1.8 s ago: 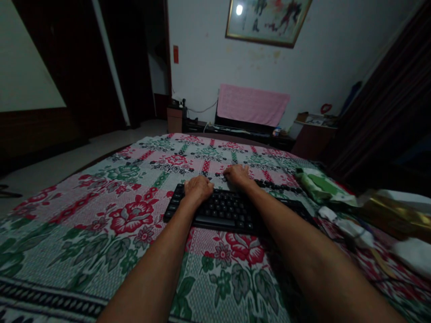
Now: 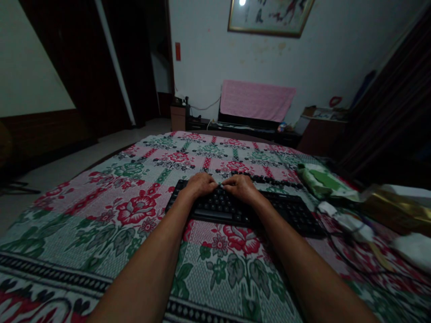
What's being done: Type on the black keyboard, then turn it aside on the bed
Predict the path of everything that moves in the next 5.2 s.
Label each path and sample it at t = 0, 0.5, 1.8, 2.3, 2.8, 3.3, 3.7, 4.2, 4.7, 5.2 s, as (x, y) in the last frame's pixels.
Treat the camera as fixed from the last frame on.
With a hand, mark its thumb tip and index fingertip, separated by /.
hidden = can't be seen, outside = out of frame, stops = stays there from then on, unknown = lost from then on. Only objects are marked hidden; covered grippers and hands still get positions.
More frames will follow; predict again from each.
right hand: (226, 187)/(222, 185) (227, 189)/(224, 188) (226, 189)/(224, 190) (226, 189)/(225, 190) (226, 189)/(225, 190) (225, 189)/(224, 189) (226, 190)/(225, 191) (225, 189)/(225, 191) (227, 188)/(227, 191) (240, 179)/(238, 179)

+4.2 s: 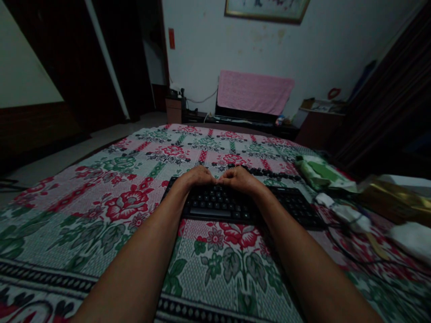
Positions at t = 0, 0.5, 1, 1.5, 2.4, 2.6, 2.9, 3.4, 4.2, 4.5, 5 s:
black keycap: hidden hidden hidden (229, 164) (220, 180) (220, 180) hidden hidden hidden hidden hidden
right hand: (220, 182)/(221, 184) (222, 181)/(223, 184) (237, 171)/(234, 171) (231, 166)/(228, 166) (225, 182)/(224, 180) stops

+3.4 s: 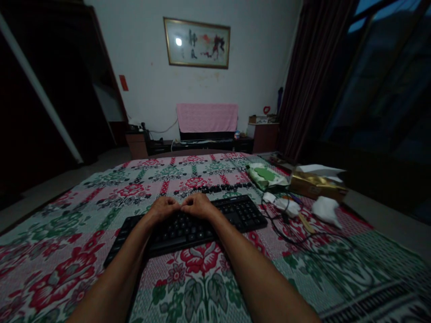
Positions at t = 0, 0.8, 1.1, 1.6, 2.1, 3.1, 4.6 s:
right hand: (183, 209)/(183, 208) (182, 208)/(184, 209) (184, 207)/(184, 209) (184, 207)/(184, 209) (185, 207)/(186, 210) (186, 207)/(187, 210) (212, 190)/(212, 192)

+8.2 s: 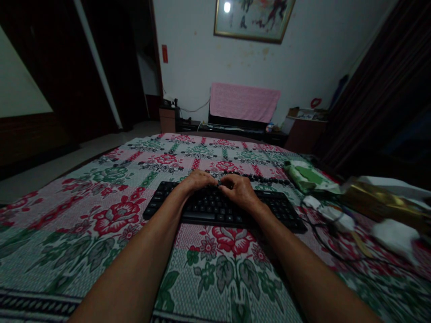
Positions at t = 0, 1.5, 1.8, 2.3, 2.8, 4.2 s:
black keycap: (218, 184) (221, 193) hidden hidden hidden hidden
left hand: (216, 183)/(216, 185) (219, 192)/(218, 193) stops
right hand: (222, 187)/(221, 183) (224, 195)/(223, 194) stops

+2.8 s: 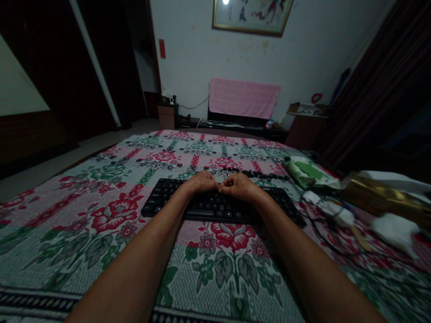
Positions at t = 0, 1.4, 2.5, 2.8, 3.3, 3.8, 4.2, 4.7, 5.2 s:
black keycap: hidden hidden hidden hidden (238, 172) (237, 173) (229, 174) (224, 181) (225, 186)
left hand: (218, 189)/(215, 190) (217, 188)/(217, 188) (219, 188)/(223, 185) (220, 188)/(223, 183) (220, 188)/(223, 183) (219, 188)/(223, 183) (221, 185)/(224, 181) (223, 183)/(222, 185) (223, 184)/(222, 188)
right hand: (222, 191)/(221, 191) (221, 189)/(222, 190) (232, 180)/(231, 184) (250, 176)/(249, 176) (241, 174)/(237, 170) (240, 174)/(237, 173) (235, 178)/(230, 171) (230, 186)/(225, 180) (230, 190)/(227, 187)

